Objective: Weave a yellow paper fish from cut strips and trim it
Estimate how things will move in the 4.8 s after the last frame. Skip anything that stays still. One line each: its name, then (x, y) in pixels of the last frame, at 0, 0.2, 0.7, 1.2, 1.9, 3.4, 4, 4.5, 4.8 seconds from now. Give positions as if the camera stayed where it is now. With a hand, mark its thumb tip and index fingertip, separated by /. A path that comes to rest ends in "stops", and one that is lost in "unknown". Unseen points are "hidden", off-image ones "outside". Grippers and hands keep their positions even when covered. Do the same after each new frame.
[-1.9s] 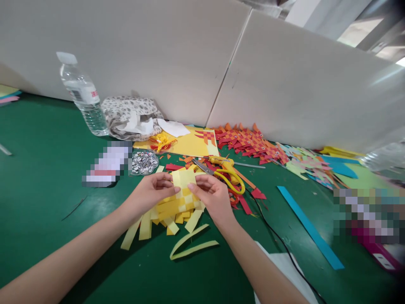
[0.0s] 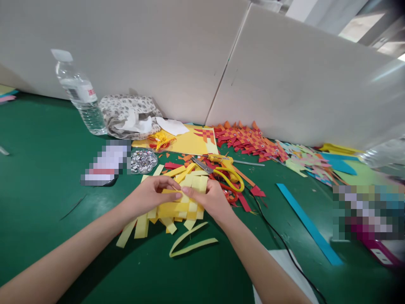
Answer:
yellow woven paper fish: (185, 201) (186, 200) (188, 197) (188, 196) (188, 195) (194, 180) (183, 190) (179, 185) (180, 185)
left hand: (184, 197)/(180, 193) (182, 193)/(179, 190) (183, 198)/(180, 187) (182, 195)/(179, 181) (185, 193)/(183, 183) (183, 193)/(181, 194) (182, 187)/(179, 187) (179, 182)/(175, 182) (179, 182)/(173, 183)
right hand: (184, 189)/(182, 186) (183, 189)/(182, 186) (185, 186)/(185, 183) (186, 189)/(185, 182) (186, 186)/(187, 180) (206, 172)/(206, 172) (193, 180)/(196, 174) (195, 178)/(202, 167) (198, 176)/(206, 167)

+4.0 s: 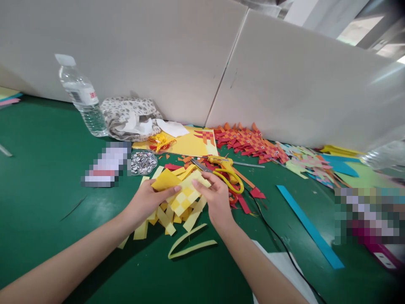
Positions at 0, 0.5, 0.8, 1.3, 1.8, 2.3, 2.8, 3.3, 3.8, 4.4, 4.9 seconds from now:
yellow woven paper fish: (183, 191) (179, 186) (179, 186) (182, 194) (181, 198) (180, 199) (180, 195) (179, 194) (181, 193) (182, 191) (185, 188)
left hand: (181, 188)/(178, 188) (178, 184)/(174, 184) (178, 183)/(173, 185) (183, 191)/(181, 190) (181, 186)/(181, 188) (180, 188)/(178, 190) (180, 187)/(178, 185) (177, 180)/(175, 181) (180, 190)/(177, 180) (175, 179)/(175, 172) (176, 180)/(170, 168)
right hand: (192, 181)/(195, 175) (194, 179)/(202, 169) (197, 178)/(206, 169) (190, 182)/(200, 164) (188, 184)/(199, 166) (185, 189)/(194, 170) (188, 186)/(197, 170) (188, 187)/(196, 170) (188, 186)/(197, 168) (185, 193)/(193, 172) (190, 184)/(200, 169)

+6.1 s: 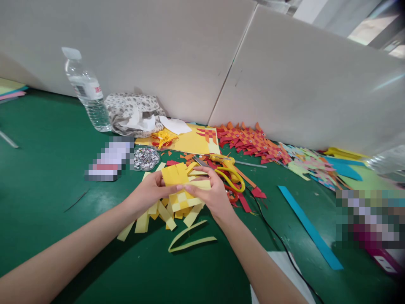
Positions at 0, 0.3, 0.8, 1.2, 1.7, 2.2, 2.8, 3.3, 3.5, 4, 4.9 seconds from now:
yellow woven paper fish: (182, 188) (182, 190) (184, 193) (183, 192) (180, 186) (179, 183) (180, 180) (182, 181) (184, 177) (186, 177) (182, 179)
left hand: (184, 187)/(183, 177) (185, 189)/(183, 180) (185, 196)/(184, 185) (185, 190)/(185, 182) (182, 183)/(181, 175) (180, 179)/(179, 173) (178, 178)/(177, 169) (175, 171)/(177, 172) (179, 177)/(181, 177) (179, 177)/(178, 181) (180, 182)/(181, 176)
right hand: (187, 186)/(196, 170) (189, 184)/(197, 170) (187, 185)/(196, 170) (189, 181)/(195, 168) (192, 183)/(200, 168) (195, 177)/(200, 167) (190, 181)/(200, 165) (191, 180)/(202, 166) (194, 178)/(205, 164) (195, 178)/(207, 164) (189, 181)/(201, 168)

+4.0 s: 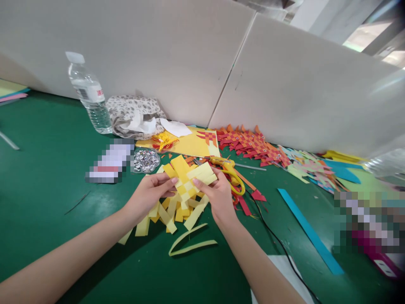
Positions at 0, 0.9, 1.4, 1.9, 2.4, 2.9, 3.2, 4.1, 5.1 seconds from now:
yellow woven paper fish: (186, 180) (182, 182) (180, 184) (182, 187) (180, 187) (181, 185) (181, 185) (181, 187) (185, 194)
yellow hot glue gun: (222, 162) (222, 162) (222, 162) (222, 162) (222, 162) (222, 162) (223, 164) (232, 155) (217, 167)
left hand: (179, 180)/(179, 184) (180, 185)/(181, 178) (182, 183)/(181, 177) (183, 187)/(182, 179) (182, 188)/(181, 182) (182, 184)/(180, 180) (182, 186)/(178, 182) (183, 186)/(182, 180) (187, 196)/(184, 186)
right hand: (195, 181)/(207, 167) (190, 184)/(201, 171) (187, 186)/(199, 173) (195, 180)/(202, 170) (197, 182)/(194, 183) (215, 172)/(214, 168) (225, 167)/(236, 165) (234, 165)/(245, 162) (219, 175)/(230, 173)

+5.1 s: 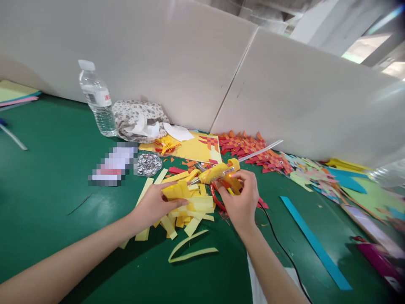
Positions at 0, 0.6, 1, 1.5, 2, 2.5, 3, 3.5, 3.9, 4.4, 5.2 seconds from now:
yellow woven paper fish: (186, 199) (184, 201) (185, 197) (184, 201) (185, 198) (185, 202) (185, 203) (186, 197) (184, 193) (182, 191) (179, 188)
yellow hot glue gun: (219, 172) (219, 172) (217, 173) (219, 173) (238, 167) (240, 169) (238, 172) (251, 166) (231, 170) (229, 172) (223, 178)
left hand: (188, 201)/(185, 190) (187, 200)/(188, 200) (186, 201)/(183, 187) (188, 199)/(188, 200) (186, 200)/(182, 197) (186, 202)/(184, 198) (188, 202)/(185, 200) (188, 198)/(184, 193) (186, 194)/(182, 190) (184, 192)/(180, 189) (184, 190)/(181, 188)
right hand: (221, 180)/(232, 179) (221, 181)/(232, 179) (219, 182)/(229, 180) (221, 181)/(232, 179) (232, 175)/(247, 174) (237, 177)/(250, 174) (241, 181)/(246, 174) (249, 175)/(260, 173) (234, 180)/(243, 178) (232, 181)/(243, 180) (226, 185)/(235, 187)

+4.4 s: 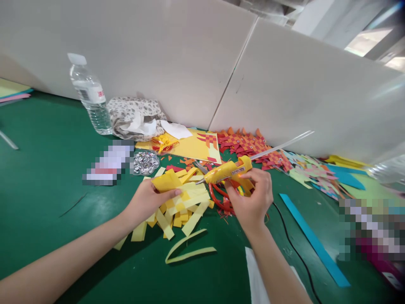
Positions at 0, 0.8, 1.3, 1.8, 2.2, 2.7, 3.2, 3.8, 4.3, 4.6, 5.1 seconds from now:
yellow woven paper fish: (180, 190) (177, 187) (172, 184) (165, 181) stops
yellow hot glue gun: (228, 171) (221, 176) (222, 181) (221, 183) (225, 188) stops
left hand: (181, 191)/(177, 188) (181, 190)/(179, 187) (178, 187)/(174, 187) (173, 182)/(170, 182) (170, 183)/(169, 181) stops
right hand: (231, 179)/(242, 179) (224, 184)/(233, 186) (223, 187)/(232, 196) (216, 190)/(231, 197) (214, 191)/(236, 203) (218, 189)/(238, 203) (219, 190)/(238, 205) (216, 190)/(237, 203) (217, 191)/(238, 202) (219, 193)/(239, 202) (211, 191)/(237, 202)

